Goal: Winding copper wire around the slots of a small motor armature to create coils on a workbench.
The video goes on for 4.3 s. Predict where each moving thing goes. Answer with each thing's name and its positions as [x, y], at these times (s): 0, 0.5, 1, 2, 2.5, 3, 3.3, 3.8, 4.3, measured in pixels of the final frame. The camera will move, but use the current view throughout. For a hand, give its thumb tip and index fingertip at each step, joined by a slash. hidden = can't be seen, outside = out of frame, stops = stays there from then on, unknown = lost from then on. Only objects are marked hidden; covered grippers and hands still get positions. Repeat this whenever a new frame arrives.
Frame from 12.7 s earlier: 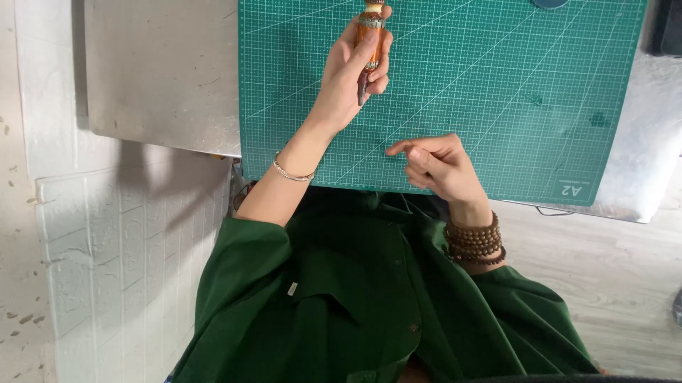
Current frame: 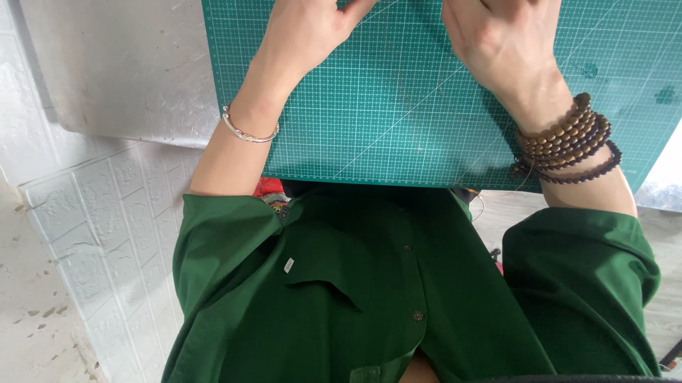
long thin copper wire strand: hidden [403, 75] [424, 22] [424, 2] [428, 12] outside [435, 6] outside outside

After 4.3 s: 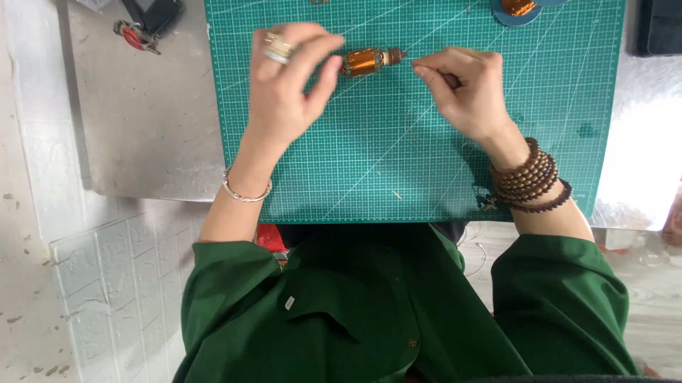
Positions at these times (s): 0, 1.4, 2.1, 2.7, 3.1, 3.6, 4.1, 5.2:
long thin copper wire strand: [410, 66] [403, 84] [429, 66] [438, 57] [418, 75] [429, 64] [450, 56] [408, 86]
left hand: [337, 52]/[337, 40] [396, 72]/[392, 77] [310, 14]/[309, 23] [283, 11]/[284, 13] [413, 75]/[412, 68] [365, 50]/[362, 56] [345, 44]/[344, 51] [394, 83]/[387, 80]
right hand: [418, 65]/[415, 69] [405, 83]/[406, 91] [438, 65]/[436, 68] [446, 55]/[445, 62] [422, 76]/[422, 76] [450, 62]/[446, 69] [472, 54]/[468, 60] [413, 86]/[413, 87]

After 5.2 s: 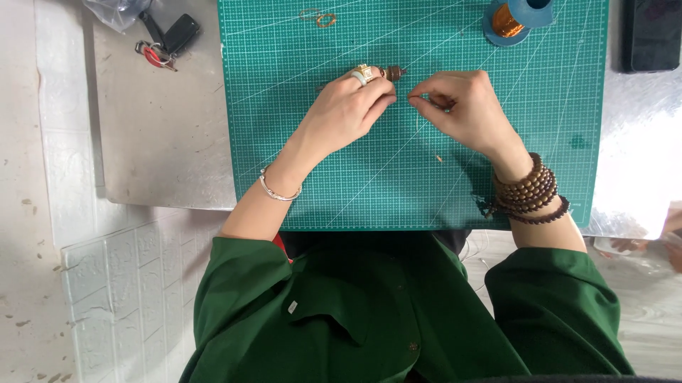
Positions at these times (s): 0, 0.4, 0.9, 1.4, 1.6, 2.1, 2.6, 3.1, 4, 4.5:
long thin copper wire strand: [406, 99] [406, 95] [400, 96] [398, 92] stops
right hand: [411, 99]/[411, 100] [410, 91]/[412, 97] [404, 95]/[402, 94] [401, 91]/[401, 90] [401, 92]/[399, 92] [402, 88]/[404, 79] [415, 79]/[402, 87] [401, 89]/[401, 87] stops

